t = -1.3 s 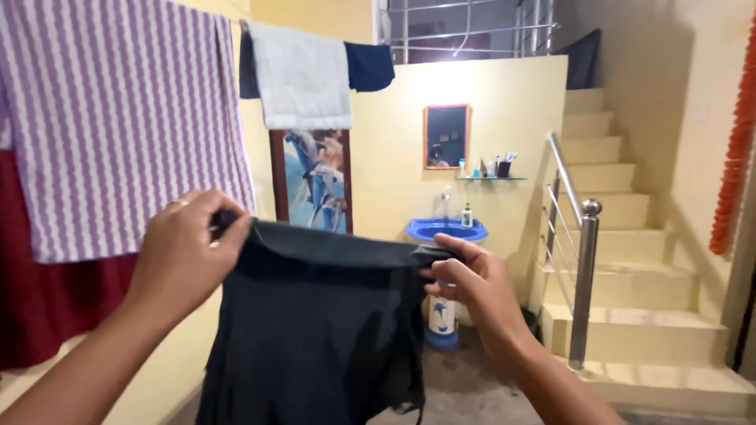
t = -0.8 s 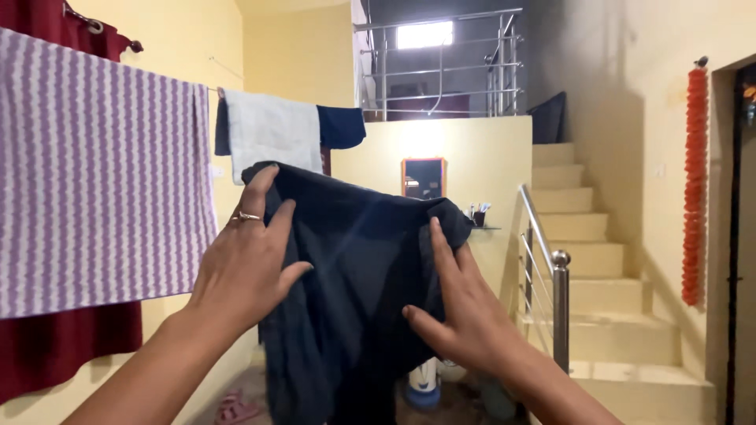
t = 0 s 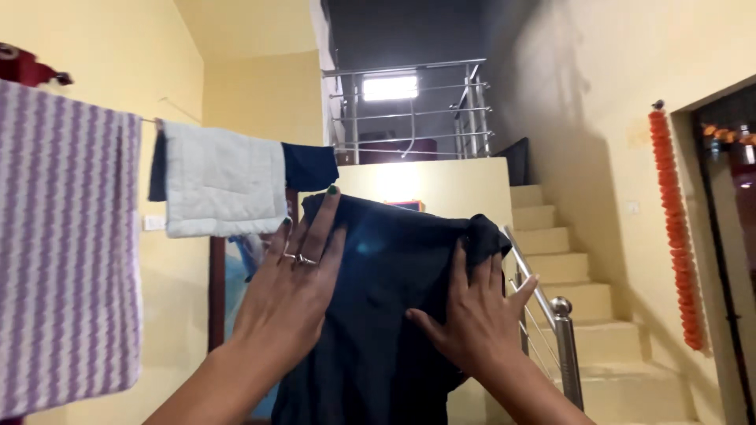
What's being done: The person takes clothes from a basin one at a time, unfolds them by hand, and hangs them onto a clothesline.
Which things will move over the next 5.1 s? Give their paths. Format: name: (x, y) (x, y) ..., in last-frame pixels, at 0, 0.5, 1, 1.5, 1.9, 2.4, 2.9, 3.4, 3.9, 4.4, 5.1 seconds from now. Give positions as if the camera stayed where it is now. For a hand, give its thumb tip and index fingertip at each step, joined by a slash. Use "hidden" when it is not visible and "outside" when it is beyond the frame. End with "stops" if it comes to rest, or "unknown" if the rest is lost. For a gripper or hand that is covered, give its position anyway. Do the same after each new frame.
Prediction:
dark grey garment with drawstring: (384, 309) (394, 269) (407, 240) (395, 231) (394, 235) (391, 222) (388, 203) (375, 181) (373, 163) (372, 155) (359, 162)
left hand: (312, 286)/(338, 225) (335, 263)/(357, 215) (381, 245)/(362, 193) (384, 241)/(363, 191) (363, 225)/(373, 192) (368, 197)/(380, 174) (367, 150)/(374, 143) (367, 150)/(355, 120) (371, 133)/(363, 104) (356, 130)/(356, 95) (344, 123)/(331, 107)
right hand: (411, 312)/(464, 236) (420, 268)/(450, 212) (428, 247)/(444, 196) (415, 234)/(431, 195) (425, 217)/(428, 193) (380, 204)/(412, 176) (374, 167)/(404, 148) (363, 134)/(398, 115) (373, 122)/(403, 105) (375, 113)/(402, 94) (359, 111)/(369, 114)

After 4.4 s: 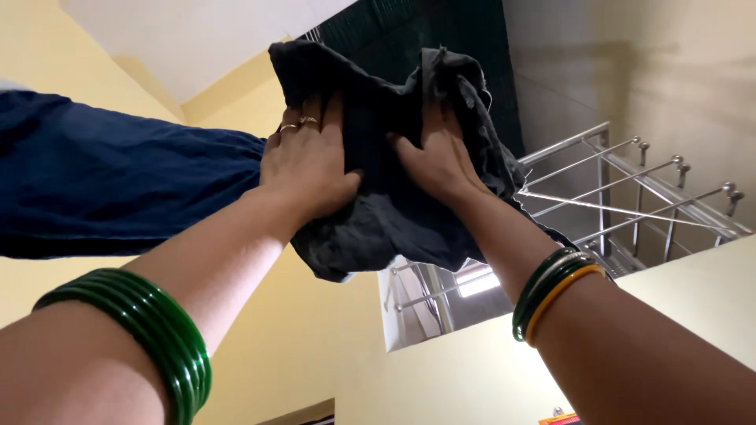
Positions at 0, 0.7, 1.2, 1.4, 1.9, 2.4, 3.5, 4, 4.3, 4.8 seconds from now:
dark grey garment with drawstring: (387, 165) (371, 228) (387, 245) (384, 216) (404, 209) (391, 205) stops
left hand: (355, 176)/(326, 88) (331, 178)/(307, 168) (310, 160)/(296, 167) (303, 174)/(293, 147) (300, 230)/(286, 190) (271, 257)/(245, 266) (148, 248)/(217, 217) (109, 290)/(192, 297) (22, 318)/(64, 339) unknown
right hand: (392, 136)/(434, 74) (373, 177)/(402, 194) (447, 175)/(466, 189) (456, 190)/(465, 176) (409, 224)/(416, 198) (349, 247)/(357, 203) (378, 242)/(391, 201) (448, 252)/(449, 217) (408, 278)/(413, 235) (335, 276)/(378, 251)

